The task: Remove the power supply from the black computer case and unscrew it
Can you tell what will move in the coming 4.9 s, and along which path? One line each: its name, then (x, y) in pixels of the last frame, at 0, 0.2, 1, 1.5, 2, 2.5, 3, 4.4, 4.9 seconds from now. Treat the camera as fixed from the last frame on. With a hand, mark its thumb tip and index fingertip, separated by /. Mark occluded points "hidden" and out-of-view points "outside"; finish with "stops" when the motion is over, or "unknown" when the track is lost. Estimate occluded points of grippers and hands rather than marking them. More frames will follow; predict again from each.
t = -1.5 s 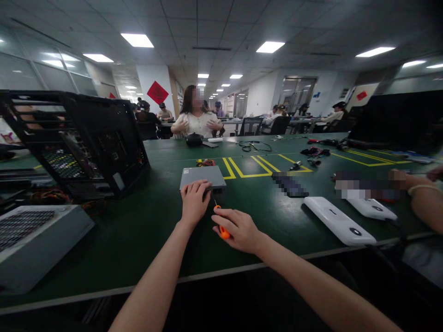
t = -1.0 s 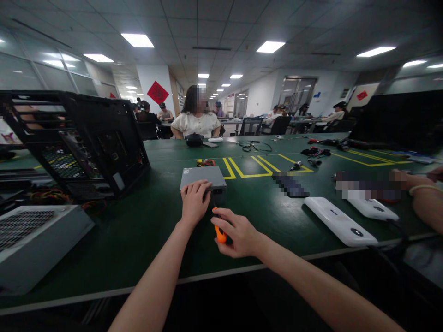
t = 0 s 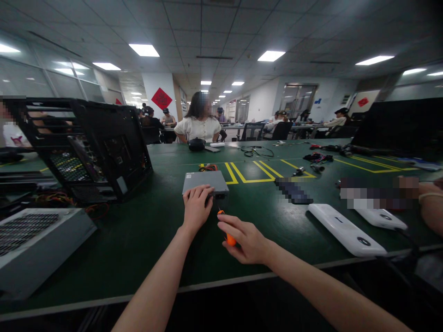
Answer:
right hand: (226, 245)/(220, 229) (226, 249)/(223, 240) (222, 254)/(216, 232) (221, 255)/(213, 234) (220, 255)/(213, 235) (222, 244)/(217, 230) (227, 232)/(222, 228) (220, 256)/(217, 235) (219, 258)/(216, 238)

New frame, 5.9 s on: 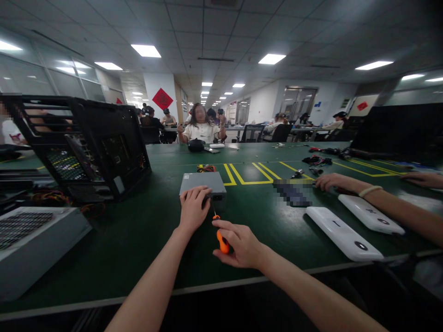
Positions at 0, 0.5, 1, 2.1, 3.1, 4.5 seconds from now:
right hand: (215, 257)/(215, 236) (214, 258)/(216, 240) (214, 260)/(214, 239) (212, 260)/(207, 241) (218, 242)/(212, 234) (216, 249)/(211, 236)

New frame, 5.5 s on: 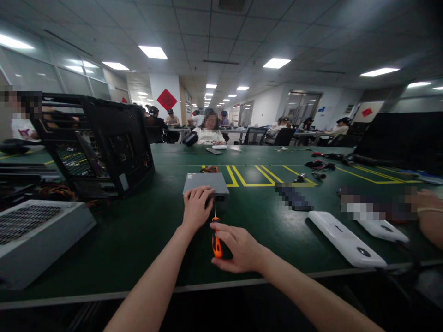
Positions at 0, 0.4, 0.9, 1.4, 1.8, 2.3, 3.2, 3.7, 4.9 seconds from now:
orange and black screwdriver: (217, 232) (220, 231) (223, 230) (222, 230) (220, 232) (221, 231) (224, 230) (227, 225) (259, 239)
left hand: (211, 199)/(216, 191) (211, 199)/(216, 191) (212, 199)/(216, 192) (211, 199)/(216, 192) (211, 200)/(216, 192) (212, 200)/(216, 191) (212, 200)/(216, 191) (212, 199)/(216, 191) (212, 204)/(212, 204)
right hand: (214, 263)/(213, 237) (215, 261)/(218, 236) (216, 249)/(221, 239) (218, 249)/(219, 239) (215, 259)/(217, 241) (216, 258)/(219, 239) (217, 252)/(218, 236) (222, 243)/(221, 230) (281, 244)/(271, 239)

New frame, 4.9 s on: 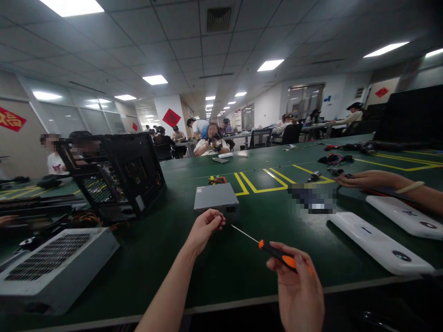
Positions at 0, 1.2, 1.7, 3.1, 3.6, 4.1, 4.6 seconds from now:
orange and black screwdriver: (273, 251) (273, 273) (264, 280) (249, 245) (248, 244) (248, 242) (250, 240)
left hand: (221, 217)/(222, 217) (228, 234)/(230, 225) (227, 233)/(230, 223) (221, 213)/(220, 227) (229, 221)/(227, 231) (231, 222)/(233, 217) (231, 221)/(231, 210)
right hand: (296, 255)/(285, 250) (300, 287)/(288, 277) (278, 299)/(269, 279) (252, 248)/(249, 244) (250, 245)/(249, 242) (249, 245)/(248, 240) (251, 246)/(253, 235)

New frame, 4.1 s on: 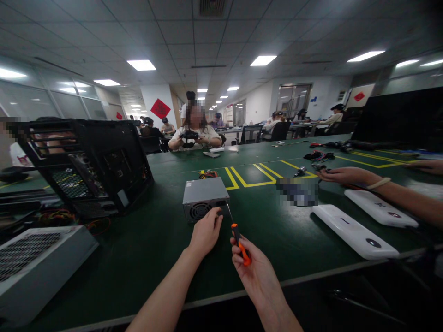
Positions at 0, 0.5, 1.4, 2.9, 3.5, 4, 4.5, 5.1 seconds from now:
orange and black screwdriver: (237, 236) (240, 234) (245, 227) (242, 229) (239, 230) (237, 232) stops
right hand: (239, 239)/(238, 235) (241, 240)/(243, 229) (243, 241)/(245, 226) (245, 249)/(238, 239) (245, 255)/(236, 235) (241, 259)/(234, 237) (241, 258)/(232, 237) (238, 260)/(232, 241)

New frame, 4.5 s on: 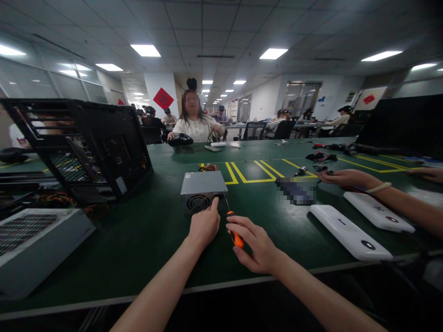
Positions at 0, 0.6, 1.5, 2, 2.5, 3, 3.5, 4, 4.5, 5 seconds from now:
orange and black screwdriver: (233, 225) (232, 226) (231, 227) (231, 227) (232, 227) (243, 219) (241, 223) (240, 223) (234, 224) (233, 225)
right hand: (236, 249)/(228, 229) (232, 251)/(228, 232) (230, 254)/(227, 234) (229, 254)/(228, 234) (229, 253)/(229, 233) (241, 230)/(239, 223) (237, 231)/(239, 224) (237, 229)/(236, 225) (234, 244)/(230, 222) (236, 248)/(228, 228)

